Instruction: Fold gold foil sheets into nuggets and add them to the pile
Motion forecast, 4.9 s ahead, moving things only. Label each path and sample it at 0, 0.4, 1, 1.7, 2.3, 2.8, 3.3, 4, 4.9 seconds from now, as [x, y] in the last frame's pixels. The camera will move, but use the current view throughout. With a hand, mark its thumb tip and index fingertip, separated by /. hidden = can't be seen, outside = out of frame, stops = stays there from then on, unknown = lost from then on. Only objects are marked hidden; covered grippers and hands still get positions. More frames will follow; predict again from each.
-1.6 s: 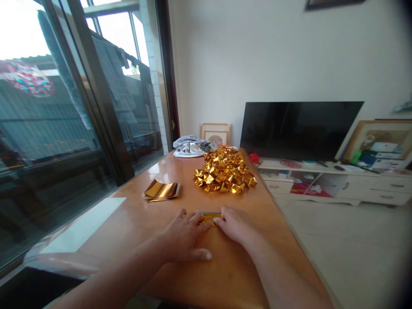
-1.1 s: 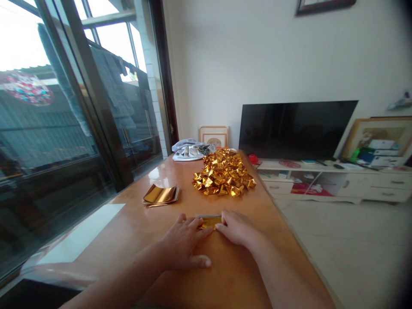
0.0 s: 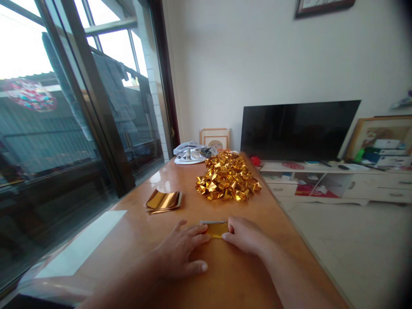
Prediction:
gold foil sheet: [214, 230] [214, 230] [213, 230] [213, 228] [215, 229] [214, 229] [214, 231] [211, 236] [207, 238]
left hand: [207, 273]/[213, 239] [202, 269]/[209, 239] [199, 262]/[205, 241] [203, 226]/[200, 221] [207, 223]/[206, 227] [204, 223]/[206, 223] [203, 227]/[206, 227] [203, 231]/[203, 234] [204, 233]/[203, 232]
right hand: [225, 236]/[231, 234] [225, 236]/[232, 234] [226, 236]/[232, 235] [224, 236]/[230, 234] [226, 234]/[232, 233] [226, 227]/[226, 222] [225, 226]/[226, 220] [222, 238]/[219, 233] [211, 244]/[210, 243]

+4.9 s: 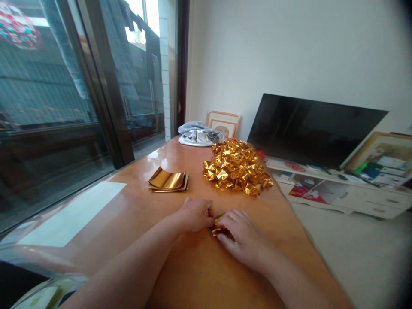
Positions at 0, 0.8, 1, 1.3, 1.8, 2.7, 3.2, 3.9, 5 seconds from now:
gold foil sheet: [216, 227] [213, 224] [213, 223] [214, 223] [215, 223] [215, 222] [215, 222] [217, 221] [223, 220]
right hand: [221, 235]/[220, 234] [221, 232]/[219, 232] [221, 229]/[220, 231] [221, 224]/[222, 229] [221, 224]/[223, 228] [223, 223]/[223, 226] [224, 224]/[223, 224] [224, 224]/[221, 226] [233, 239]/[226, 241]

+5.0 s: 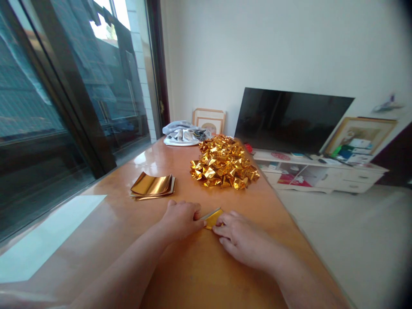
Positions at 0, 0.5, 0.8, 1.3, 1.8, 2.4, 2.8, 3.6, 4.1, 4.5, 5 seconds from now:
left hand: [204, 222]/[195, 222] [204, 218]/[196, 221] [211, 220]/[197, 221] [212, 220]/[197, 220] [210, 225]/[196, 221] [197, 224]/[195, 224] [209, 217]/[196, 221] [210, 220]/[197, 220] [208, 220]/[198, 219] [207, 218]/[201, 219] [208, 215]/[205, 215]
right hand: [222, 238]/[216, 241] [222, 238]/[217, 239] [223, 240]/[219, 239] [220, 235]/[219, 240] [220, 238]/[219, 243] [220, 240]/[220, 245] [220, 242]/[218, 244] [220, 244]/[217, 242] [229, 210]/[228, 216] [225, 213]/[218, 205] [223, 217]/[218, 213]

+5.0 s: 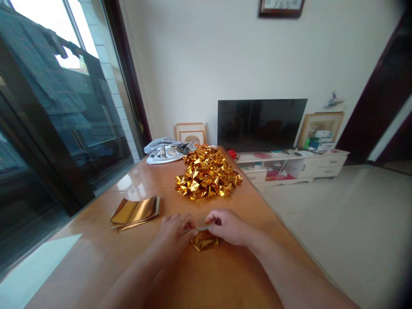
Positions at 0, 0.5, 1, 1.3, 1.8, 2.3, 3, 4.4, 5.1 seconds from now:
gold foil sheet: [204, 239] [209, 240] stops
left hand: [196, 232]/[193, 232] [196, 239]/[202, 244] [203, 250]/[207, 245] [200, 251]/[206, 252] [202, 251]/[203, 255] [207, 242]/[205, 250] [201, 240]/[202, 243] [200, 236]/[207, 242] [201, 241]/[208, 243]
right hand: [212, 230]/[206, 227] [215, 231]/[211, 226] [215, 229]/[213, 223] [221, 233]/[217, 231] [225, 247]/[219, 245] [224, 247]/[219, 243] [221, 240]/[221, 243] [221, 240]/[221, 240] [225, 239]/[220, 238]

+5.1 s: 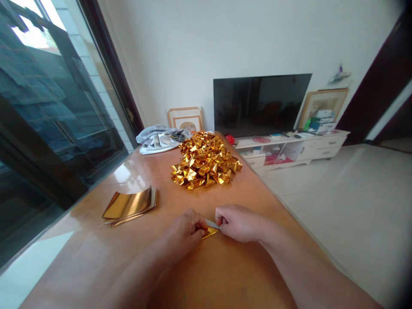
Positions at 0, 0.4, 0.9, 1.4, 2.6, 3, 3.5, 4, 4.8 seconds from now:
gold foil sheet: [210, 229] [203, 233] [203, 236] [203, 237] [208, 233] [207, 232] [209, 232] [206, 233] [204, 231]
right hand: [225, 228]/[220, 227] [218, 237]/[215, 243] [215, 250]/[205, 245] [214, 253]/[204, 249] [223, 247]/[224, 257] [221, 244]/[212, 248] [227, 231]/[231, 243] [216, 227]/[216, 230] [215, 231]/[211, 233]

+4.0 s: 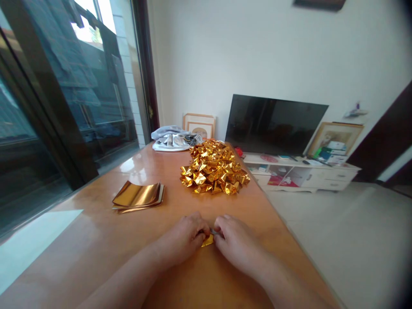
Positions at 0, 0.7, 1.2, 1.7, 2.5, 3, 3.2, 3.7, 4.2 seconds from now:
gold foil sheet: [209, 239] [208, 236] [204, 235] [203, 234] [207, 210] [247, 266] outside hidden hidden
left hand: [202, 235]/[209, 240] [202, 237]/[206, 235] [199, 219]/[194, 221] [199, 223]/[196, 218] [201, 214]/[196, 218] [212, 238]/[202, 237] outside unknown
right hand: [220, 235]/[219, 237] [219, 238]/[214, 239] [218, 237]/[215, 239] [218, 234]/[214, 234] [218, 213]/[217, 213] [270, 275]/[260, 276] outside unknown

